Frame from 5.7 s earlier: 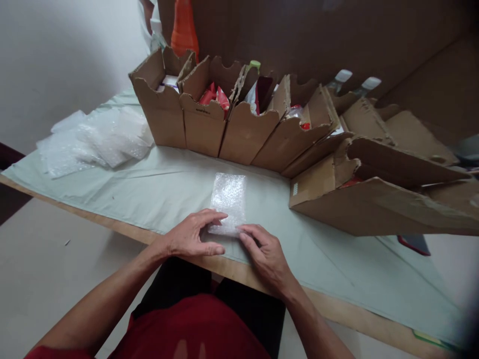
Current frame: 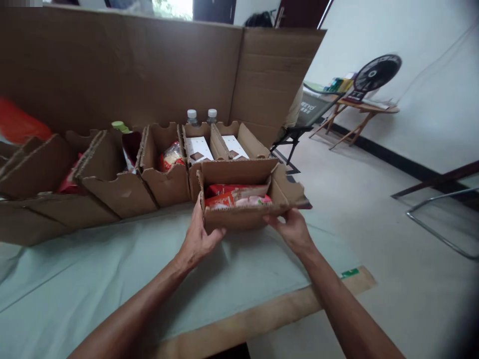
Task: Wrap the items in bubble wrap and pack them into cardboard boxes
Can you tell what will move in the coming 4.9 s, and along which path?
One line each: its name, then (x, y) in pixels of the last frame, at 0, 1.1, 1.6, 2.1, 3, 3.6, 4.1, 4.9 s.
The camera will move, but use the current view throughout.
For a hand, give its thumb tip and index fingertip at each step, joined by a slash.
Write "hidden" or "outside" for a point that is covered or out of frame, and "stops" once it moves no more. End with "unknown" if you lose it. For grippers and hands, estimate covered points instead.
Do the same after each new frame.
open cardboard box with red snack packets: (243, 199) (176, 249) (235, 257) (306, 241) (303, 209) (318, 206) (289, 181) (274, 154)
open cardboard box with white carton: (237, 147) (237, 147) (237, 147) (237, 147) (237, 147) (245, 158) (249, 165) (245, 166)
left hand: (226, 228)/(208, 194) (108, 329)/(98, 288) unknown
right hand: (263, 217)/(266, 207) (205, 275)/(212, 263) (280, 266)/(261, 232) (334, 254)/(317, 232) (298, 243)/(309, 233) (347, 226)/(343, 230) (304, 192)/(301, 194) (244, 176)/(239, 171)

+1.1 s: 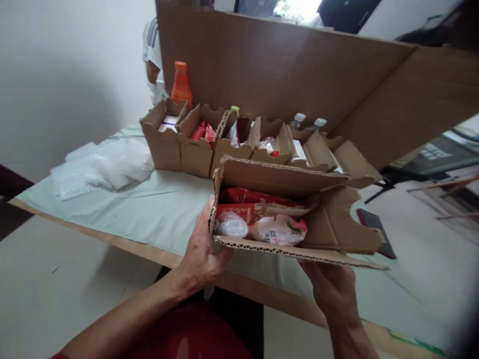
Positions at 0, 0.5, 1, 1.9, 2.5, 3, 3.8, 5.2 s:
open cardboard box with red snack packets: (281, 217) (308, 254) (402, 284) (404, 254) (451, 256) (403, 218) (385, 186) (385, 186)
open cardboard box with white carton: (346, 165) (346, 165) (346, 165) (346, 165) (350, 176) (360, 184) (348, 184) (271, 191)
right hand: (296, 248)/(297, 245) (373, 283)/(348, 248) (448, 312)/(422, 283) (382, 283)/(398, 282) outside (421, 237)/(417, 237) (344, 192)/(337, 186) (286, 210)/(293, 201)

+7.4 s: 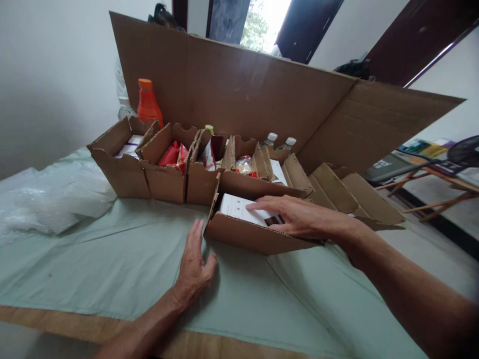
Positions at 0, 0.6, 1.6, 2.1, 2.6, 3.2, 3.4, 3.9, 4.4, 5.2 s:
open cardboard box with white carton: (254, 219) (270, 223) (265, 215) (259, 214) stops
bubble wrap strip: hidden hidden hidden (36, 203) (42, 228) (178, 303) (179, 305) (187, 309) (51, 282) (88, 188)
left hand: (210, 252)/(203, 220) (230, 215)/(235, 213) (212, 236)/(215, 212) (93, 228)/(98, 215) (73, 238)/(80, 234) (149, 317)/(157, 303) (128, 300)/(136, 284) (140, 305)/(151, 270) (35, 284)/(51, 262) (91, 189)/(96, 175)
right hand: (267, 227)/(246, 211) (273, 231)/(256, 205) (271, 248)/(273, 242) unknown

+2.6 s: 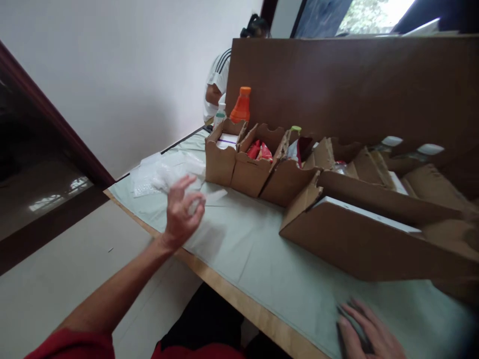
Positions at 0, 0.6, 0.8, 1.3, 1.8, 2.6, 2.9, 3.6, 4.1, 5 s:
bubble wrap strip: (191, 189) (258, 281) (257, 284) (268, 289) (185, 224) (193, 172) (191, 178) hidden hidden hidden
bubble wrap strip: hidden hidden hidden hidden hidden hidden hidden (217, 167) (273, 288) (312, 293)
left hand: (202, 201)/(206, 200) (235, 278)/(240, 272) (215, 260)/(221, 251) (228, 266)/(238, 244) (180, 222)/(184, 213) (194, 173)/(198, 164) (198, 169)/(202, 165) (201, 165)/(205, 161) (265, 247)/(271, 249) (268, 249)/(272, 234)

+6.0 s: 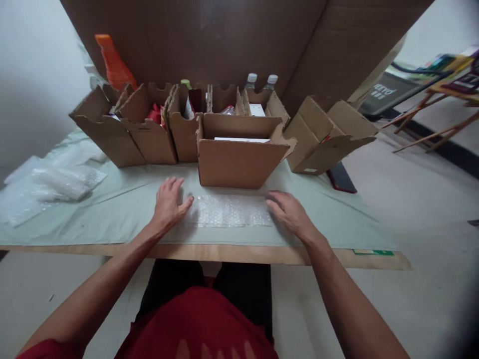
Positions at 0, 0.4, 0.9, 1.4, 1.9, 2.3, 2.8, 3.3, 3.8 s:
bubble wrap strip: (228, 210) (227, 213) (179, 219) (175, 212) (179, 208) (177, 207) (173, 208) (172, 210) (172, 214)
left hand: (195, 200)/(190, 185) (190, 206)/(188, 203) (173, 182)/(178, 164) (170, 247)/(181, 240) (169, 231)/(172, 216) (169, 231)/(169, 214) (165, 232)/(173, 225) (167, 233)/(169, 214) (169, 226)/(174, 221)
right hand: (267, 201)/(263, 196) (259, 209)/(259, 209) (193, 244)/(189, 227) (196, 239)/(191, 231) (192, 223)/(193, 213) (188, 236)/(179, 234) (187, 225)/(182, 221) (182, 228)/(175, 228) (180, 234)/(173, 225)

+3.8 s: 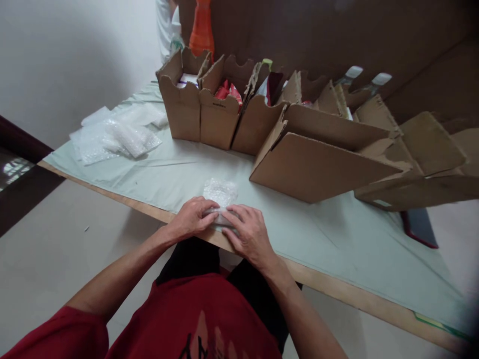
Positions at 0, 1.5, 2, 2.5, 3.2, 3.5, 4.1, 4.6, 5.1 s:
open cardboard box with white carton: (320, 160) (320, 160) (320, 160) (320, 160) (327, 161) (326, 166) (321, 165) (322, 165) (314, 171)
bubble wrap strip: (220, 202) (216, 215) (254, 224) (403, 132) (291, 135) (284, 146) (286, 144) (281, 148) (281, 148)
left hand: (215, 214)/(220, 210) (225, 213)/(225, 207) (248, 215)/(243, 213) (293, 152)/(303, 141) (281, 156)/(296, 139) (281, 165)/(280, 136) (275, 171)/(276, 143) (275, 171)/(275, 142) (283, 172)/(280, 150)
right hand: (225, 225)/(220, 214) (231, 222)/(234, 209) (269, 228)/(264, 218) (442, 125)/(429, 120) (294, 129)/(286, 136) (286, 132)/(286, 144) (292, 145)/(290, 150) (362, 117)/(350, 119) (345, 188)/(342, 185)

